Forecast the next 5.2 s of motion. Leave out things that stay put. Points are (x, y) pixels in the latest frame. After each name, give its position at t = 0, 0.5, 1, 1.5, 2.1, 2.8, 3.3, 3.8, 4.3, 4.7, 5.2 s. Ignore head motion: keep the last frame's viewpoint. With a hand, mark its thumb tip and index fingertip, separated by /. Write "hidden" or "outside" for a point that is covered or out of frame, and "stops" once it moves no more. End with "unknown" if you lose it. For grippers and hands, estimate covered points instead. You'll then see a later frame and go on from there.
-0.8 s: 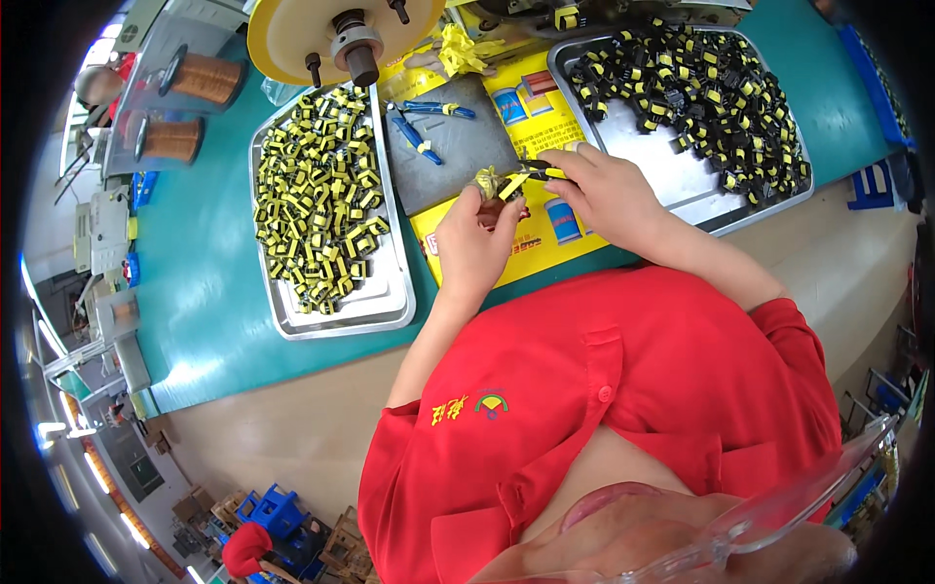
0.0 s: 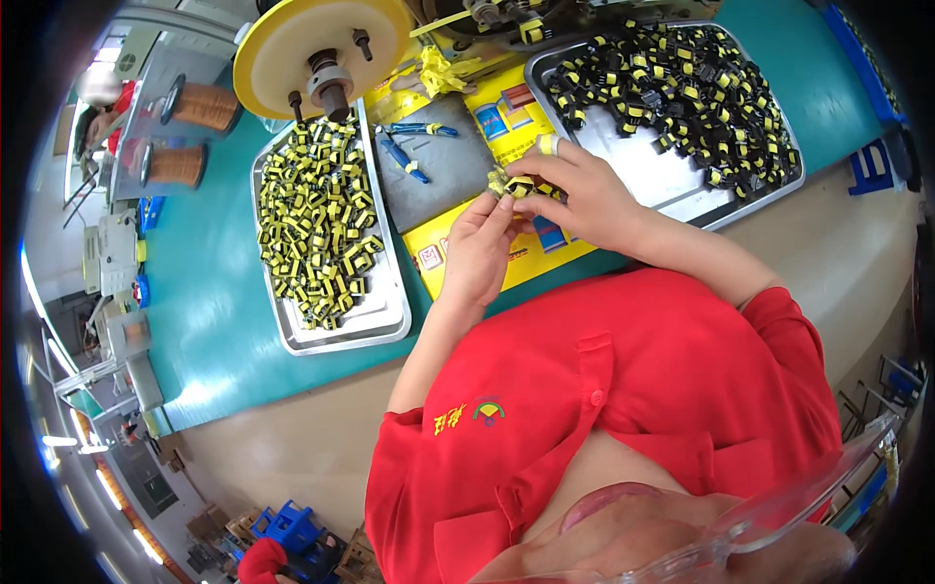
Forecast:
small black transformer with yellow tape: (519, 188) (524, 172) (602, 114) (599, 114) (585, 121) (580, 131) (578, 135) (577, 136) (577, 134) (571, 136) (580, 133)
small cutters with dark red and black handles: (549, 191) (550, 187) (571, 200) stops
left hand: (508, 199)/(522, 184) (530, 194)/(520, 175) (514, 174)/(508, 165) (420, 72)/(410, 71) (511, 116)/(502, 98) (591, 153)/(560, 127) (589, 158)/(557, 135) (588, 154)/(553, 132) (583, 149)/(545, 139) (577, 147)/(544, 144) (574, 148)/(557, 132)
right hand: (528, 204)/(515, 166) (543, 199)/(528, 153) (602, 133)/(610, 94) (598, 134)/(604, 97) (591, 141)/(584, 105) (597, 135)/(574, 113) (595, 136)/(567, 115) (598, 135)/(565, 119) (596, 140)/(573, 120) (590, 143)/(572, 120) (588, 151)/(584, 117)

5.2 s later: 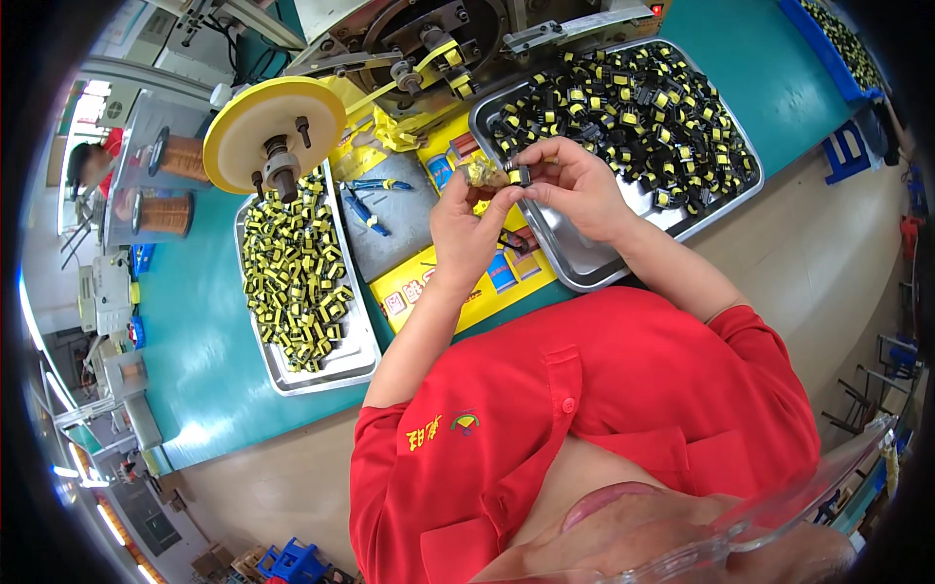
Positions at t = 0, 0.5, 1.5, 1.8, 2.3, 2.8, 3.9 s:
left hand: (514, 192)/(498, 178) (507, 187)/(498, 176) (503, 193)/(493, 182) (500, 194)/(492, 183) (494, 196)/(487, 188) (501, 199)/(491, 197) (458, 141)/(483, 146)

